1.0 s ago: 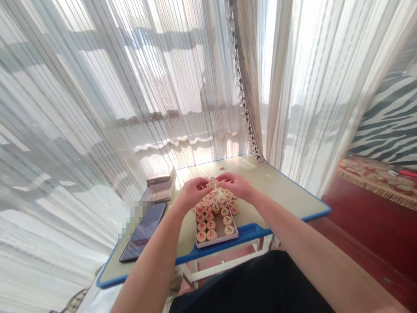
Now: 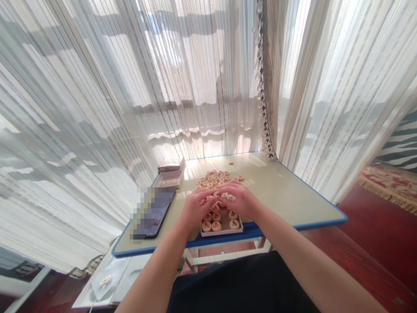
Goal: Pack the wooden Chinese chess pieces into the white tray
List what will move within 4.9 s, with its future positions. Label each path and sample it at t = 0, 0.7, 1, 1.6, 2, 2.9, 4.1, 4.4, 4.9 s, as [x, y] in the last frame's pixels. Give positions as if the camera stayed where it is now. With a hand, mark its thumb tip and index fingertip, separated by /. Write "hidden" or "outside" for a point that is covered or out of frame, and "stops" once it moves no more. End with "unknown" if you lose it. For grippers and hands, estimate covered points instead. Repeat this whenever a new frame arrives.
round wooden chess piece with black character: [217, 195] [224, 205] [224, 206] [225, 214] [225, 213] stops
left hand: [216, 198]/[219, 192] [208, 195]/[210, 188] [204, 192]/[204, 184] [205, 191]/[206, 187] [199, 189]/[203, 189] [204, 193]/[205, 194] [205, 195]/[207, 196] stops
right hand: [220, 198]/[216, 196] [228, 208]/[221, 205] [227, 209]/[221, 207] [230, 208]/[224, 212] [225, 213]/[223, 213] [227, 216]/[228, 217] [228, 211]/[226, 213] [228, 211]/[227, 212] [239, 194]/[236, 195]

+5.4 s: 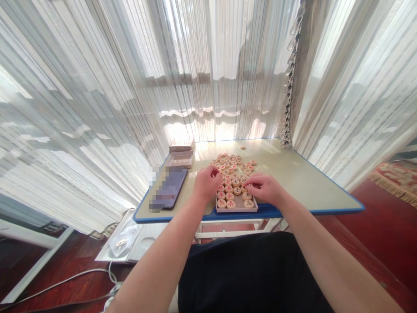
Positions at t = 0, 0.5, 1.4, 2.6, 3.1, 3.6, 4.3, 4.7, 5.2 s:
left hand: [217, 175]/[219, 176] [217, 174]/[219, 175] [218, 172]/[218, 175] [218, 173]/[218, 177] [217, 173]/[218, 177] [218, 174]/[218, 178] [219, 175]/[219, 179] [222, 177]/[222, 178] [225, 180]/[224, 169]
right hand: [247, 187]/[243, 188] [257, 175]/[253, 174] [254, 179]/[253, 178] [255, 180]/[253, 177] [255, 180]/[256, 180] [257, 181]/[251, 176] [256, 180]/[255, 177] [247, 180]/[246, 175] [239, 189]/[237, 186]

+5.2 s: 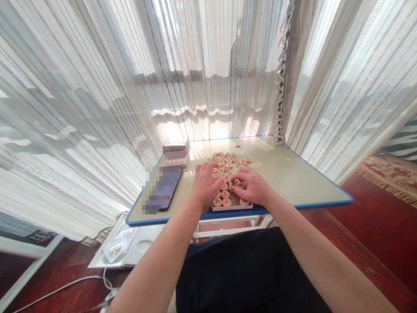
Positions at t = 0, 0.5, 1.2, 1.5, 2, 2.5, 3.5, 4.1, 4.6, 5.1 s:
left hand: [221, 179]/[219, 167] [218, 179]/[219, 170] [204, 168]/[206, 168] [203, 171]/[206, 166] [214, 156]/[214, 157] [216, 161]/[223, 163] [220, 161]/[223, 158] [219, 154]/[223, 153] [223, 156]/[228, 156] [224, 157]/[227, 158]
right hand: [234, 187]/[232, 184] [233, 188]/[230, 184] [240, 170]/[237, 169] [232, 153]/[229, 150] [232, 159]/[230, 160] [229, 160]/[228, 161] [230, 161]/[229, 162] [229, 157]/[227, 157] [229, 153]/[226, 147] [230, 156]/[227, 152]

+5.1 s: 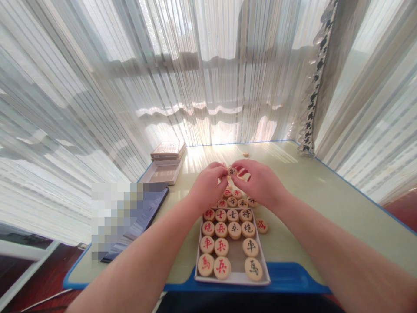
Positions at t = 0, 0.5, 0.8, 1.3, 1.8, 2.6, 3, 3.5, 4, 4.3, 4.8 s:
round wooden chess piece with black character: [233, 171] [234, 171] [236, 173] [242, 250] [242, 247] [238, 257] [238, 254] stops
left hand: [226, 178]/[230, 179] [226, 177]/[232, 177] [225, 177]/[233, 176] [194, 192]/[200, 175] [201, 201]/[207, 187] [204, 201]/[214, 195] stops
right hand: [234, 177]/[231, 170] [234, 177]/[233, 172] [236, 177]/[238, 173] [241, 277]/[240, 259] [238, 270]/[244, 258] [240, 268]/[256, 274] [241, 266]/[248, 262] [243, 256]/[246, 252] [236, 235]/[240, 233] [238, 230]/[240, 228] [242, 236]/[238, 231]

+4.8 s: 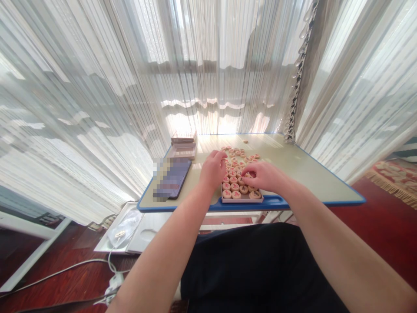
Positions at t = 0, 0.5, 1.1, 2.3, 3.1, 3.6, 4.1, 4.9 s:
left hand: [222, 162]/[228, 159] [239, 165]/[233, 163] [236, 170]/[241, 166] [224, 166]/[227, 169] [222, 166]/[225, 170] stops
right hand: [247, 178]/[244, 179] [242, 170]/[240, 161] [251, 183]/[249, 177] [248, 188]/[245, 186] [256, 184]/[252, 184] [261, 180]/[256, 180] [258, 185]/[253, 185] [260, 191]/[256, 191]

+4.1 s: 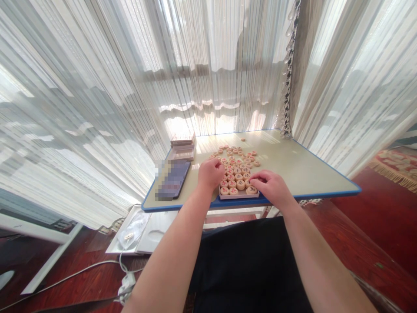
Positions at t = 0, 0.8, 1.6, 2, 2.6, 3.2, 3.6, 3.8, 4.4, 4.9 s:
left hand: [219, 166]/[222, 170] [219, 166]/[222, 170] [219, 167]/[222, 170] [220, 167]/[222, 171] [218, 165]/[221, 169] [218, 165]/[220, 170] [215, 161]/[218, 159] [215, 160]/[218, 155] [216, 156]/[218, 155] [233, 143]/[235, 145]
right hand: [253, 181]/[249, 181] [255, 187]/[251, 187] [251, 198]/[245, 197] [250, 197]/[247, 197] [249, 194]/[245, 194] [252, 193]/[246, 194] [248, 171]/[243, 167] [241, 155]/[237, 155] [246, 156]/[242, 158] [253, 161]/[249, 161]

